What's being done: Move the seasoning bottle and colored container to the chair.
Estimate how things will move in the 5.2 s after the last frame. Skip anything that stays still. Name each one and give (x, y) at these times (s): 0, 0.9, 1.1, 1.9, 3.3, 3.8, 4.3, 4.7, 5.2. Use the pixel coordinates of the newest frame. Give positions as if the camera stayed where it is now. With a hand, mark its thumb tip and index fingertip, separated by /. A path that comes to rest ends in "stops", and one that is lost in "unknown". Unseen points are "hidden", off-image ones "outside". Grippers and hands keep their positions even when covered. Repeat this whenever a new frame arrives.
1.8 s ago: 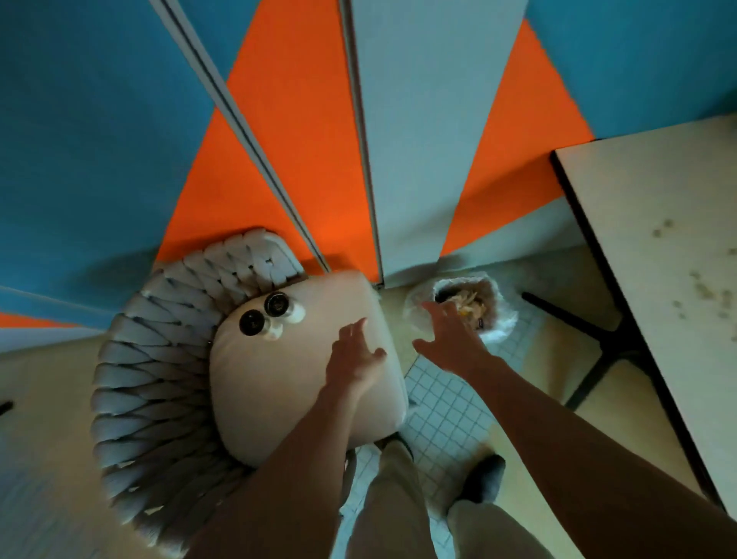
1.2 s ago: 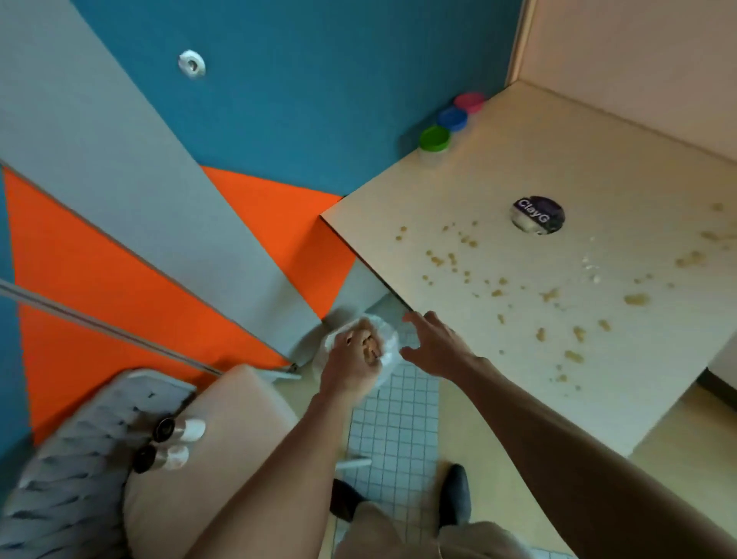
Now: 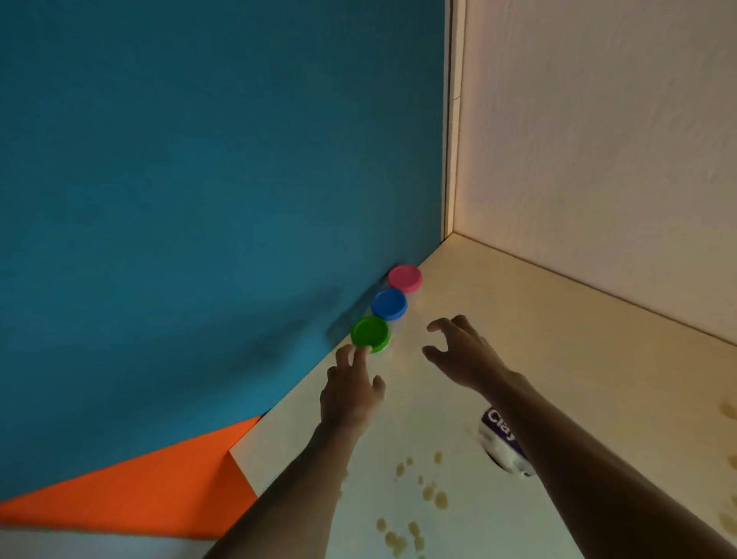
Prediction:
set of three containers with green, blue and pink lids: (389, 307) (389, 301) (400, 305) (406, 405) outside outside outside stops
left hand: (380, 373)/(364, 343) (379, 332)/(375, 309) (389, 332)/(378, 306) (387, 446)/(336, 395) outside outside outside outside outside
right hand: (424, 346)/(429, 322) (423, 277)/(424, 265) (440, 276)/(439, 267) (478, 368)/(474, 351) outside outside outside outside outside

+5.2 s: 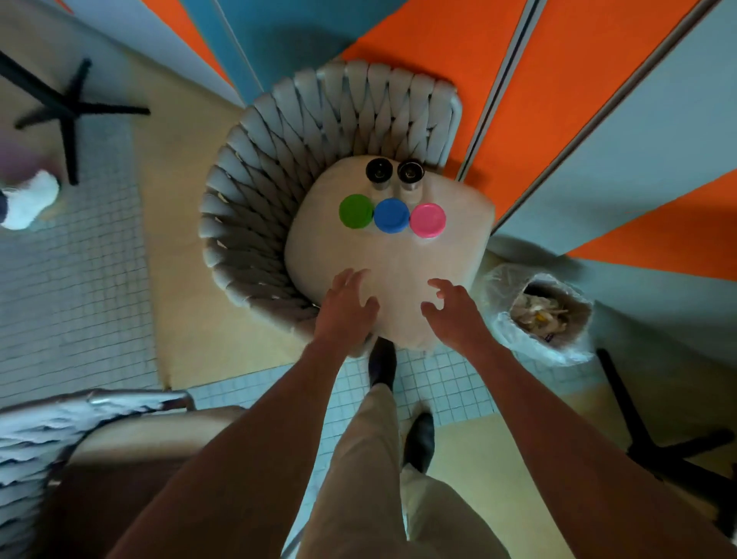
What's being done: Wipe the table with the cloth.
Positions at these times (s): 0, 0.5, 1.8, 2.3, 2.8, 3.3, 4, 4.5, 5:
left hand: (373, 301)/(365, 273) (325, 434)/(315, 398) (168, 531)/(159, 503) (167, 542)/(168, 528) outside/(191, 542) outside outside outside outside
right hand: (424, 303)/(427, 280) (367, 435)/(366, 401) (182, 515)/(182, 493) (191, 532)/(195, 521) (221, 555)/(221, 542) outside outside outside outside

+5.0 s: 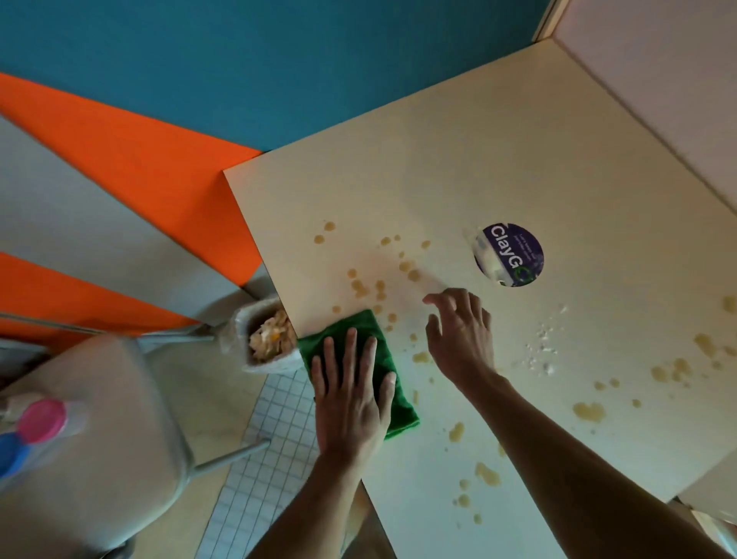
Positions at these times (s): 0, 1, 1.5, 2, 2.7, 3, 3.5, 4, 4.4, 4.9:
green cloth: (357, 375) (296, 207) (368, 149) (302, 186) (402, 182) (370, 222) (325, 259) (419, 231) (354, 259) (425, 275)
left hand: (389, 376)/(367, 341) (316, 202)/(296, 186) (391, 143)/(373, 126) (319, 183)/(308, 168) (427, 189)/(414, 167) (389, 227)/(385, 203) (344, 255)/(320, 241) (435, 241)/(431, 216) (365, 264)/(363, 239) (441, 284)/(435, 256)
right hand: (435, 323)/(429, 302) (436, 225)/(446, 195) (438, 224)/(446, 197) (441, 223)/(445, 197) (450, 220)/(455, 195) (453, 222)/(453, 202) (464, 244)/(462, 216) (470, 242)/(470, 216) stops

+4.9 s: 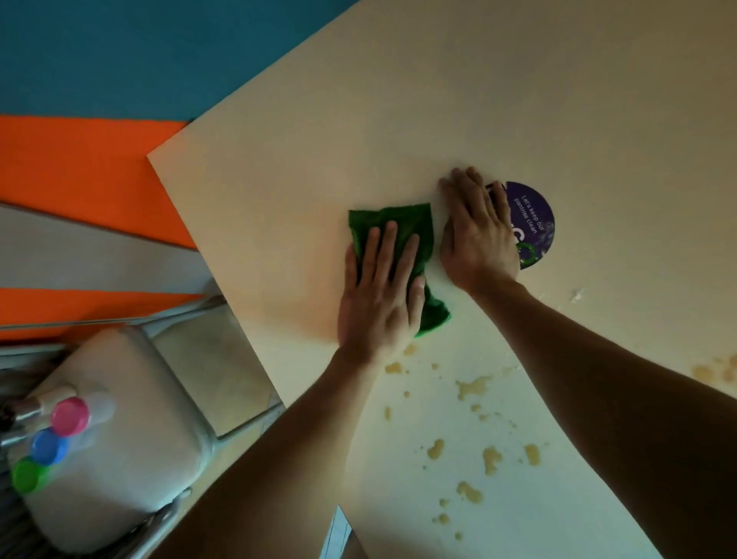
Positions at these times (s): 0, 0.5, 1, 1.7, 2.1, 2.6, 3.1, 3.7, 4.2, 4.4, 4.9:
green cloth: (395, 267) (311, 268) (329, 345) (418, 298) (330, 406) (432, 356) (434, 445) (426, 527) (531, 542) (531, 531) (532, 473)
left hand: (416, 278)/(408, 240) (335, 272)/(310, 244) (345, 355)/(339, 318) (439, 314)/(427, 276) (346, 404)/(309, 386) (451, 364)/(432, 327) (462, 438)/(413, 424) (450, 527)/(412, 492) (506, 551)/(469, 500) outside/(418, 525) (456, 545)/(421, 506)
right hand: (454, 216)/(451, 178) (458, 218)/(450, 178) (463, 241)/(454, 203) (462, 251)/(458, 209) (463, 253)/(454, 211) (467, 250)/(455, 210) (485, 281)/(468, 240) (509, 322)/(493, 281) (537, 503)/(507, 465) (499, 545)/(476, 500) (498, 480)/(476, 440)

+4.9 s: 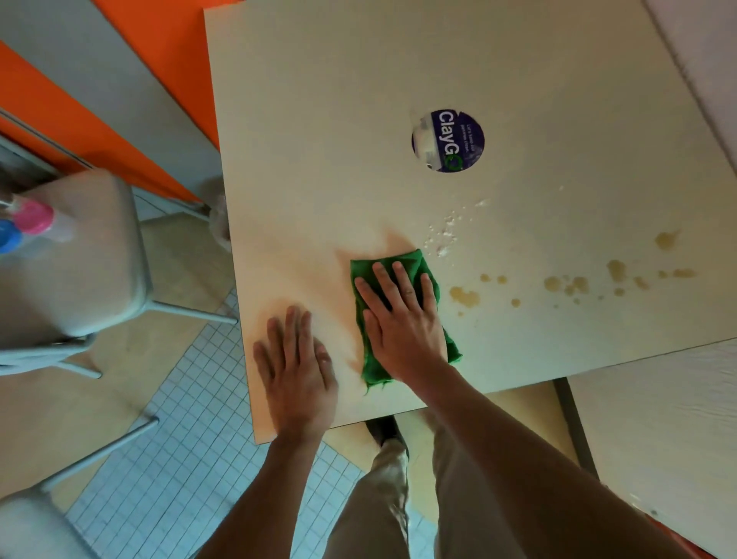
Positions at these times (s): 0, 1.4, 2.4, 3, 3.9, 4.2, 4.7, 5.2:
green cloth: (398, 316) (472, 199) (519, 208) (599, 183) (600, 251) (609, 197) (686, 185) (618, 234)
left hand: (318, 350)/(303, 314) (375, 245)/(365, 212) (439, 217)/(430, 191) (438, 223)/(430, 187) (505, 218)/(502, 191) (526, 218)/(518, 189) stops
right hand: (370, 310)/(366, 279) (445, 182)/(459, 157) (493, 195)/(499, 169) (575, 165)/(591, 143) (569, 238)/(575, 206) (583, 185)/(584, 158) (660, 172)/(663, 147) (591, 225)/(592, 195)

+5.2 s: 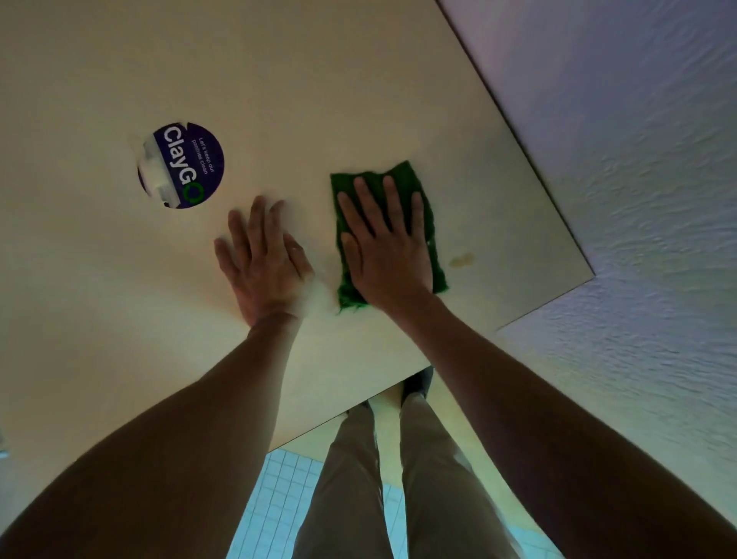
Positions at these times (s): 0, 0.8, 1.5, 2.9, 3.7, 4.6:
green cloth: (386, 235) (489, 228) (467, 141) (210, 115) (216, 32) (184, 33)
left hand: (287, 243)/(274, 206) (284, 245)/(274, 208) (286, 245)/(272, 204) (116, 169)/(92, 154) (111, 103)/(90, 85) (105, 61)/(89, 54)
right hand: (348, 235)/(352, 195) (459, 224)/(463, 185) (433, 136)/(436, 99) (164, 123)/(163, 88) (175, 34)/(173, 4) (142, 43)/(130, 16)

